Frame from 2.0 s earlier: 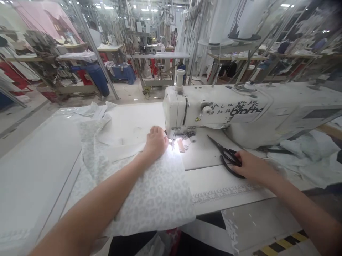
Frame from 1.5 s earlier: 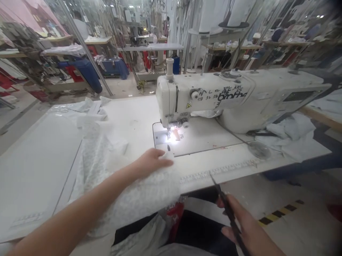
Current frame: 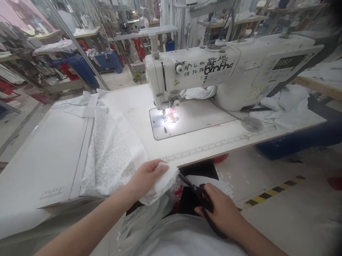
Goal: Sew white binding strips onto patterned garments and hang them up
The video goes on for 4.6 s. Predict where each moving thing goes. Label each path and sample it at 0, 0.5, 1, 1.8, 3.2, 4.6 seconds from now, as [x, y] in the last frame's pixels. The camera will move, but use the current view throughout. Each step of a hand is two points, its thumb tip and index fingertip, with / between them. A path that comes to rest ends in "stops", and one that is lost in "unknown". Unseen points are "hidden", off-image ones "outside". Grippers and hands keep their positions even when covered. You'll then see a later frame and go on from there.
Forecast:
black scissors: [199, 195] [197, 192] [193, 191] [205, 124] [211, 112] [211, 112]
leopard-print garment piece: [115, 153] [113, 152] [113, 154] [124, 151] [135, 169] hidden
left hand: [169, 165]/[169, 171] [169, 165]/[168, 171] [176, 172]/[176, 179] [163, 140]/[161, 136] [174, 181]/[177, 176] unknown
right hand: [199, 205]/[206, 201] [196, 202]/[204, 199] [193, 201]/[203, 200] [205, 131]/[210, 126] [179, 177]/[176, 182] [184, 203]/[184, 208]

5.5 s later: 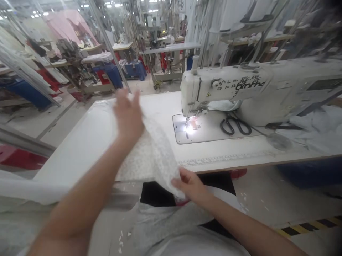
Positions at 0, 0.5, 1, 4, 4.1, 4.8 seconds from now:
leopard-print garment piece with patch: [147, 156] [163, 177] [161, 154] [157, 152] stops
white binding strip: [224, 197] [224, 197] [213, 187] [191, 160] [191, 157] [192, 150]
left hand: [137, 118]/[136, 101] [162, 163]/[166, 151] [167, 138]/[166, 128] [188, 139]/[190, 134] [188, 139]/[190, 132] [187, 136]/[189, 128]
right hand: [175, 183]/[177, 184] [191, 209]/[188, 210] [216, 185]/[214, 181] [192, 188]/[190, 194] [193, 186]/[191, 192] [194, 180]/[189, 181]

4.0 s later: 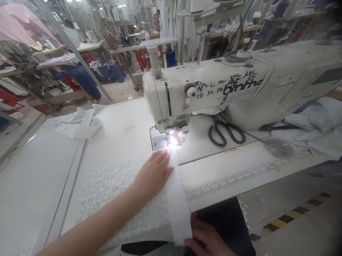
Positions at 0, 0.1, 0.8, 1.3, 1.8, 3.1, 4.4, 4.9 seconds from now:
leopard-print garment piece with patch: [126, 199] [125, 198] [130, 192] [127, 184] [130, 178] [129, 183] [134, 167] [138, 174]
white binding strip: [178, 199] [178, 195] [177, 185] [177, 188] [177, 181] [178, 196] [175, 173] [179, 180]
left hand: [171, 166]/[173, 156] [172, 164]/[173, 153] [170, 160]/[171, 148] [171, 169]/[172, 156] [165, 171]/[161, 154] [176, 200]/[176, 177] [171, 233]/[188, 217] [184, 245]/[195, 237]
right hand: [185, 239]/[184, 244] [185, 236]/[184, 242] [186, 228]/[180, 229] [189, 232]/[185, 240] [192, 230]/[193, 239] [199, 246]/[190, 248] [197, 227]/[190, 219] [202, 247]/[201, 249]

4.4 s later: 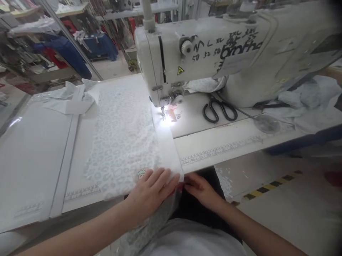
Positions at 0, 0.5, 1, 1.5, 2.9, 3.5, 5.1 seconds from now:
leopard-print garment piece with patch: [128, 139] [132, 143] [132, 142] [131, 142] [124, 121] [119, 114] [116, 110]
white binding strip: [168, 146] [171, 150] [172, 151] [172, 151] [160, 128] [155, 117] [151, 111]
left hand: [163, 190]/[178, 179] [173, 198]/[183, 192] [179, 201]/[187, 197] [184, 202]/[189, 200] [165, 146]/[168, 136] [159, 126]/[161, 119] [155, 122]/[159, 118]
right hand: [185, 188]/[179, 182] [188, 198]/[187, 200] [190, 197]/[188, 201] [195, 198]/[188, 194] [173, 146]/[171, 153] [165, 124]/[164, 130] [172, 119]/[171, 119]

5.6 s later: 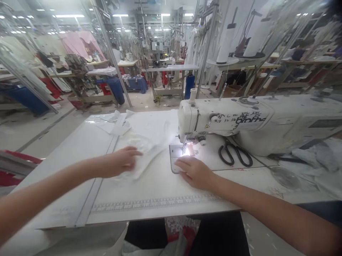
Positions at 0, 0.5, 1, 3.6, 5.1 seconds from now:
black scissors: [234, 152] [234, 152] [234, 152] [239, 175] [213, 211]
leopard-print garment piece with patch: [143, 141] [133, 144] [123, 147] hidden [125, 172]
white binding strip: [160, 148] [141, 154] [122, 160] hidden [102, 196]
right hand: [181, 167]/[174, 162] [149, 212]/[151, 180] [188, 170]/[183, 159] [236, 183]/[243, 184] [212, 225]/[228, 223]

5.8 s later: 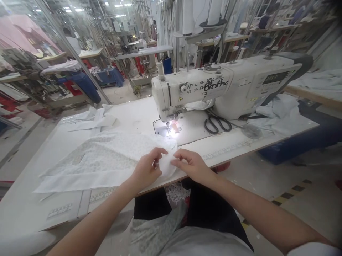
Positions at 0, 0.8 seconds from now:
leopard-print garment piece with patch: [110, 158] [121, 213]
white binding strip: [91, 180] [137, 249]
left hand: [156, 167]/[165, 155] [173, 189]/[181, 183]
right hand: [173, 161]/[174, 163] [179, 185]/[185, 178]

